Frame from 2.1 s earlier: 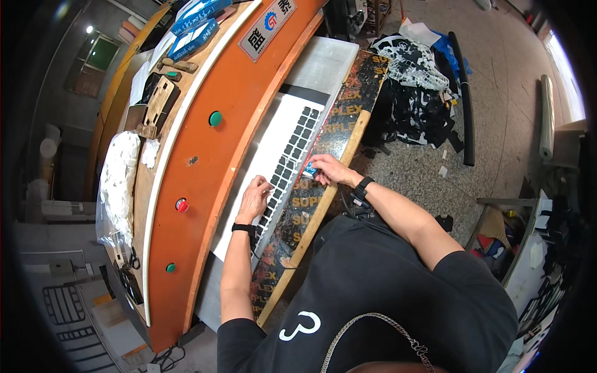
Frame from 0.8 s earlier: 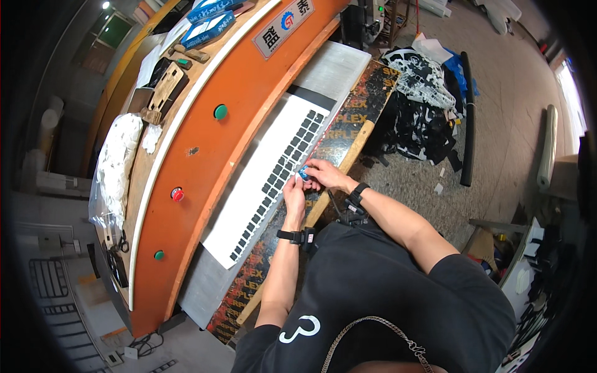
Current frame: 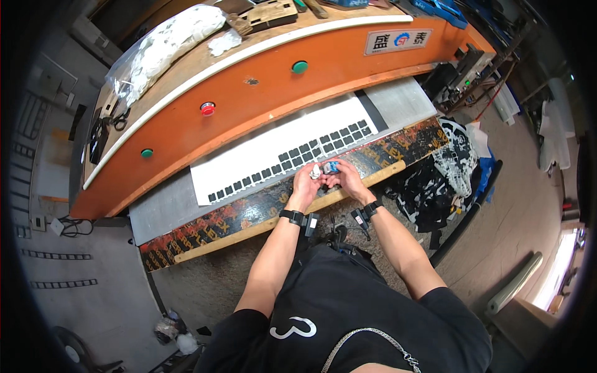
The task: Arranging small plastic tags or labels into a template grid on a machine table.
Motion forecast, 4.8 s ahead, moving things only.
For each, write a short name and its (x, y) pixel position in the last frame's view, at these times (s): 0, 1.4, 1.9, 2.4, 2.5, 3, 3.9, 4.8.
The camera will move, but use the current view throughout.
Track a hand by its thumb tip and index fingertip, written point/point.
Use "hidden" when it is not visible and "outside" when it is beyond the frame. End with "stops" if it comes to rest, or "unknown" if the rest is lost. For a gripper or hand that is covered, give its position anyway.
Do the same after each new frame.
small blue cutting die: (331, 168) (290, 147) (262, 162) (269, 157) stops
sliding plywood tray with wooden handle: (300, 194) (300, 194) (300, 194) (300, 194) (300, 194) (307, 196) (302, 183) (256, 201)
left hand: (312, 164)/(319, 164) (184, 141)/(182, 139) (268, 172)/(262, 152) (271, 169)/(266, 158) (271, 170)/(266, 158) (272, 170)/(266, 159) (271, 166)/(259, 152) (172, 213)/(173, 215)
right hand: (335, 163)/(326, 161) (293, 149)/(303, 142) (267, 169)/(276, 157) (320, 169)/(328, 166) (320, 169)/(329, 166) (321, 169)/(329, 166) (320, 162)/(327, 160) (311, 139)/(314, 143)

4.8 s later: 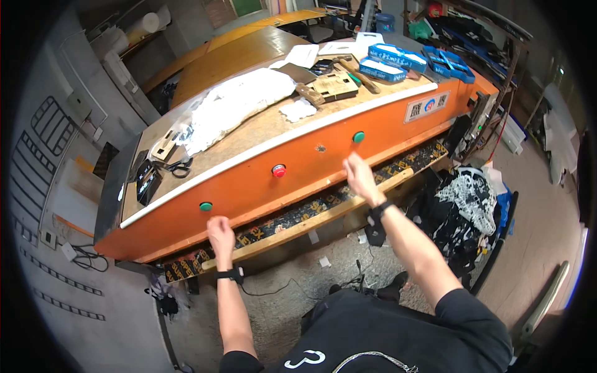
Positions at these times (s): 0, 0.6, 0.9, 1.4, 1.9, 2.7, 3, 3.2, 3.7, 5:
small blue cutting die: (316, 186) (316, 186) (316, 186) (316, 186) (324, 195) (351, 209) stops
sliding plywood tray with wooden handle: (308, 211) (311, 207) (309, 212) (336, 232) stops
left hand: (232, 218)/(232, 220) (272, 246)/(260, 231) (270, 241)/(262, 236) (300, 217)/(296, 202) (309, 224)/(305, 212) (322, 203)/(323, 203) (321, 201)/(324, 201) (320, 202)/(324, 200) (322, 202)/(323, 198) (316, 201)/(322, 201)
right hand: (349, 163)/(352, 167) (329, 221)/(335, 199) (325, 222)/(338, 201) (320, 196)/(328, 196) (323, 196)/(333, 190) (356, 207)/(353, 203) stops

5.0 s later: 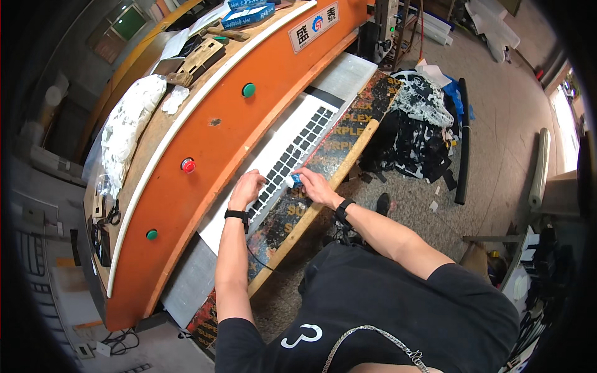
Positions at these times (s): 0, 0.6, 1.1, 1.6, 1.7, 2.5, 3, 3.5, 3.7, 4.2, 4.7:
small blue cutting die: (296, 180) (296, 179) (296, 180) (295, 180) (294, 180) (296, 181) (296, 181) (295, 179) (298, 179) (296, 182) (289, 196)
small white cut tags: (263, 183) hidden hidden (261, 187) (260, 187) (286, 181) (286, 183) (237, 192) (140, 192) hidden hidden
left hand: (258, 186)/(264, 182) (257, 188)/(262, 185) (257, 188)/(263, 185) (256, 187)/(260, 184) (255, 187)/(257, 184) (291, 188)/(291, 175) (292, 188)/(291, 179) (243, 191)/(237, 187) (142, 190)/(136, 189) (92, 200)/(88, 198) (297, 205)/(285, 193)
right hand: (301, 176)/(295, 173) (300, 176)/(294, 173) (300, 176)/(294, 173) (300, 175)/(294, 173) (298, 175)/(293, 172) (300, 174)/(293, 172) (300, 174)/(293, 173) (298, 176)/(291, 175) (302, 175)/(295, 174) (298, 178)/(292, 176) (290, 197)/(292, 181)

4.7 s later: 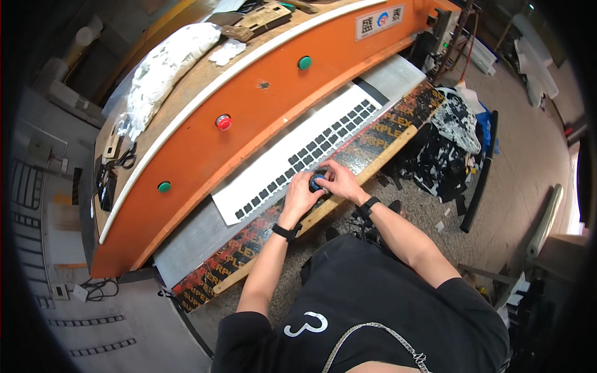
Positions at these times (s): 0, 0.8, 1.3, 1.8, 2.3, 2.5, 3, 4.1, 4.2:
small blue cutting die: (317, 181) (279, 167) (279, 168) (277, 159) hidden hidden hidden hidden hidden
sliding plywood tray with wooden handle: (316, 197) (316, 197) (326, 189) (323, 181) (322, 195) (312, 199) (312, 199) (298, 190) (298, 191)
left hand: (322, 192)/(314, 176) (285, 174)/(276, 163) (284, 176)/(275, 166) (273, 186)/(259, 174) (277, 228)/(269, 225) (259, 232)/(252, 230) (207, 229)/(206, 229) (267, 220)/(257, 212) (266, 216)/(256, 203)
right hand: (317, 182)/(322, 166) (333, 172)/(337, 171) (333, 173)/(338, 172) (329, 166)/(335, 166) (329, 185)/(333, 175) (328, 174)/(334, 147) (325, 143)/(338, 109) (318, 186)/(327, 174) (316, 182)/(326, 173)

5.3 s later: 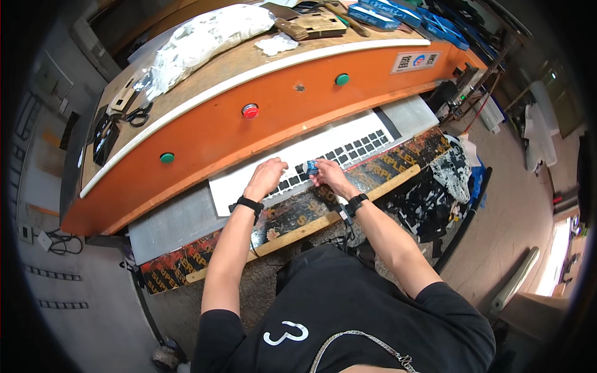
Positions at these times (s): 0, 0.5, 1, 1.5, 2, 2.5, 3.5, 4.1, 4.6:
small blue cutting die: (312, 168) (330, 186) (328, 187) stops
right hand: (315, 163)/(309, 165) (337, 180)/(327, 180) stops

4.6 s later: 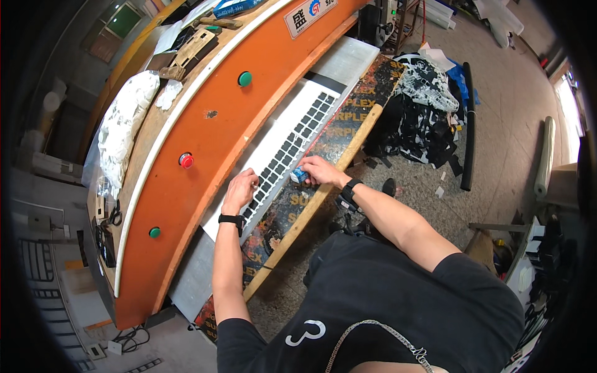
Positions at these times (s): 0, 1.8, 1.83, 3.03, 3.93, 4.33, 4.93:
small blue cutting die: (299, 174) (303, 173) (303, 173) (305, 171) (250, 187) stops
small white cut tags: (254, 186) (292, 174) (291, 175) (101, 225) hidden hidden hidden
left hand: (252, 186)/(253, 184) (297, 181)/(291, 164) (298, 180)/(292, 163) (103, 221)/(101, 221) (249, 229)/(246, 227) (275, 227)/(273, 231) (488, 358)/(504, 363)
right hand: (303, 166)/(298, 172) (303, 165)/(298, 171) (303, 166)/(298, 172) (307, 165)/(301, 168) (249, 194)/(253, 182) (327, 174)/(331, 171) (413, 263)/(413, 261)

